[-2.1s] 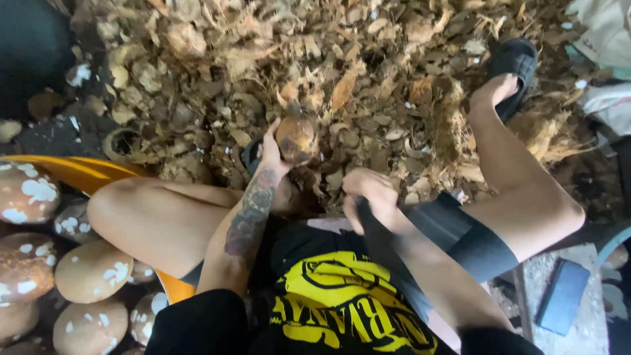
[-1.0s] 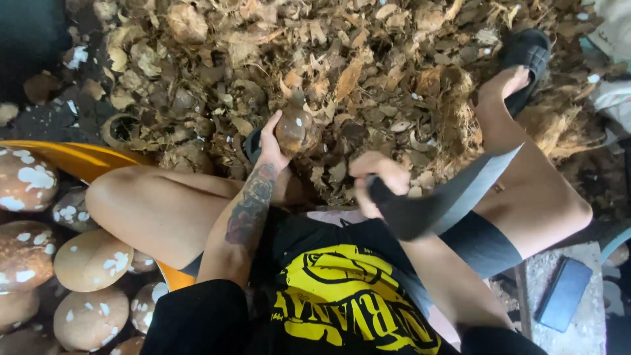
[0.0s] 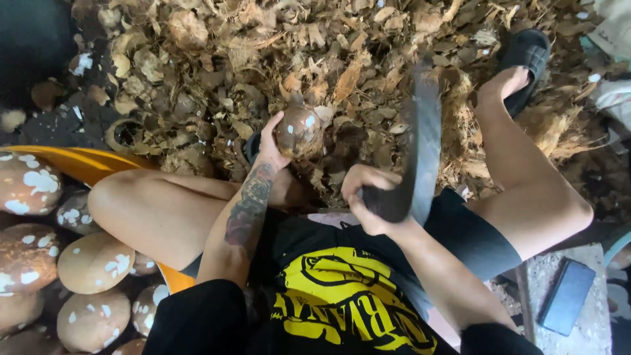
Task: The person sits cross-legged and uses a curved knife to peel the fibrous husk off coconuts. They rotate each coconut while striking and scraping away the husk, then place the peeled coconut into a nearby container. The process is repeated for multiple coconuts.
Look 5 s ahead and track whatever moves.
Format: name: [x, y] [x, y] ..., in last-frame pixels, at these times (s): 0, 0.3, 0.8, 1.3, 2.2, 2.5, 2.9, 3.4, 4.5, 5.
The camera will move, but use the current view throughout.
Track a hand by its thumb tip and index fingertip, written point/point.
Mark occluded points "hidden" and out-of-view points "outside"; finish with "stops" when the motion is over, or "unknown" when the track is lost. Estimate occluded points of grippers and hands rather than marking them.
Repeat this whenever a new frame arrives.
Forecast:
brown coconut with white patches: [298, 132] [298, 132] [298, 130] [292, 126] [279, 125] [290, 130] [295, 122] [296, 137] [298, 132] [298, 130]
curved knife: [414, 173] [353, 161] [422, 239] [438, 228] [359, 152] [402, 217] [340, 147] [346, 158] [400, 197] [368, 149]
left hand: [285, 112]/[293, 119] [275, 109]/[295, 113] [285, 103]/[277, 126] [273, 104]/[291, 112] [254, 101]/[276, 103] [271, 104]/[287, 111] [268, 109]/[291, 105] [285, 116]/[296, 117] [298, 121]/[301, 109] [292, 110]/[296, 111]
right hand: [350, 188]/[346, 202] [358, 197]/[363, 206] [355, 191]/[356, 205] [345, 188]/[350, 196] [359, 188]/[360, 206] [341, 189]/[348, 183] [323, 184]/[329, 183] [350, 189]/[360, 204] [345, 179]/[342, 185] [360, 196]/[361, 210]

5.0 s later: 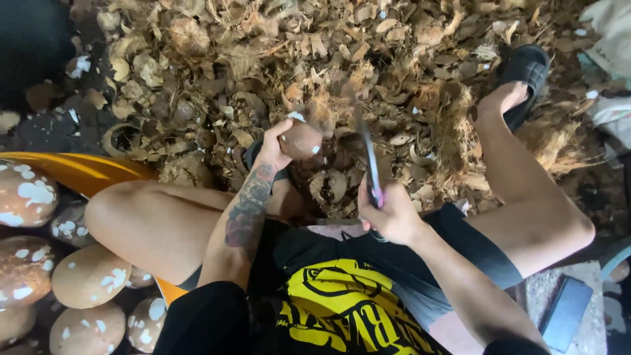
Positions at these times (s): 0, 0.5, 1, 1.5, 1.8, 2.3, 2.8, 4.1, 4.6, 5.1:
brown coconut with white patches: [300, 138] [311, 145] [302, 139] [298, 141] [296, 133] [295, 133] [299, 142] [297, 130] [299, 130] [293, 121]
curved knife: [372, 163] [347, 170] [460, 168] [362, 173] [421, 249] [409, 185] [353, 170] [351, 165] [335, 168] [346, 158]
left hand: [293, 119]/[298, 119] [313, 150]/[309, 117] [284, 118]/[299, 122] [274, 122]/[295, 118] [276, 113]/[297, 123] [277, 112]/[297, 118] [283, 121]/[295, 124] [278, 116]/[292, 113] [278, 118]/[289, 116] [274, 107]/[290, 103]
right hand: [363, 210]/[364, 224] [361, 206]/[365, 215] [372, 229]/[385, 230] [358, 201]/[359, 207] [347, 199]/[346, 201] [357, 204]/[360, 215] [349, 205]/[352, 217] [353, 198]/[356, 207] [340, 197]/[344, 207] [349, 188]/[350, 195]

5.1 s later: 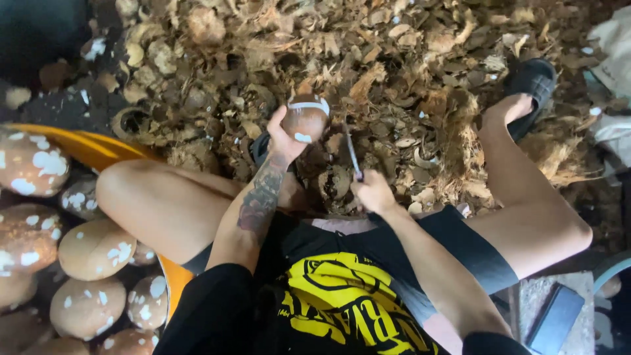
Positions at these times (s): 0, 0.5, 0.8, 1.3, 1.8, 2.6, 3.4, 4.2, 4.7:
brown coconut with white patches: [305, 118] [75, 94] outside outside outside outside outside outside [201, 37]
curved knife: [353, 158] [255, 119] [160, 286] outside outside outside outside [144, 300] [433, 71]
left hand: [287, 103]/[302, 100] outside/[31, 63] outside outside outside outside outside outside [108, 16]/[203, 1]
right hand: [354, 187]/[355, 194] [316, 190]/[305, 183] [267, 304]/[259, 298] outside outside outside outside [223, 347]/[223, 335] [388, 131]/[396, 131]

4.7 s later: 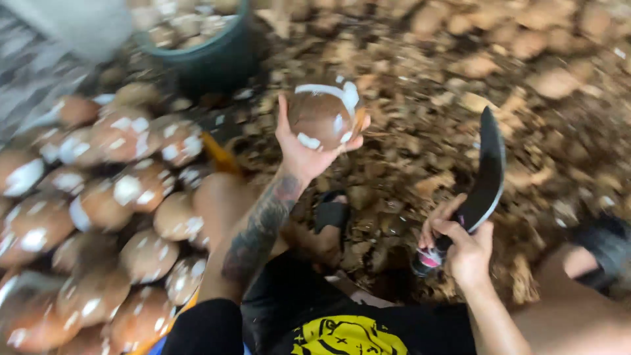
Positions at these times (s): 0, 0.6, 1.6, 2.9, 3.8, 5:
brown coconut with white patches: [325, 112] [367, 187] [376, 200] [372, 200] [420, 217] [512, 247]
curved knife: [483, 187] [391, 212] [398, 209] [386, 192] [447, 215] [563, 277]
left hand: [283, 87]/[336, 94] [361, 172]/[377, 177] [366, 178]/[383, 187] [369, 188]/[370, 184] [423, 205]/[433, 198] [522, 223]/[524, 238]
right hand: [433, 220]/[440, 223] [387, 236]/[396, 231] [390, 228]/[411, 193] [384, 205]/[398, 183] [440, 227]/[457, 206] [547, 291]/[570, 276]

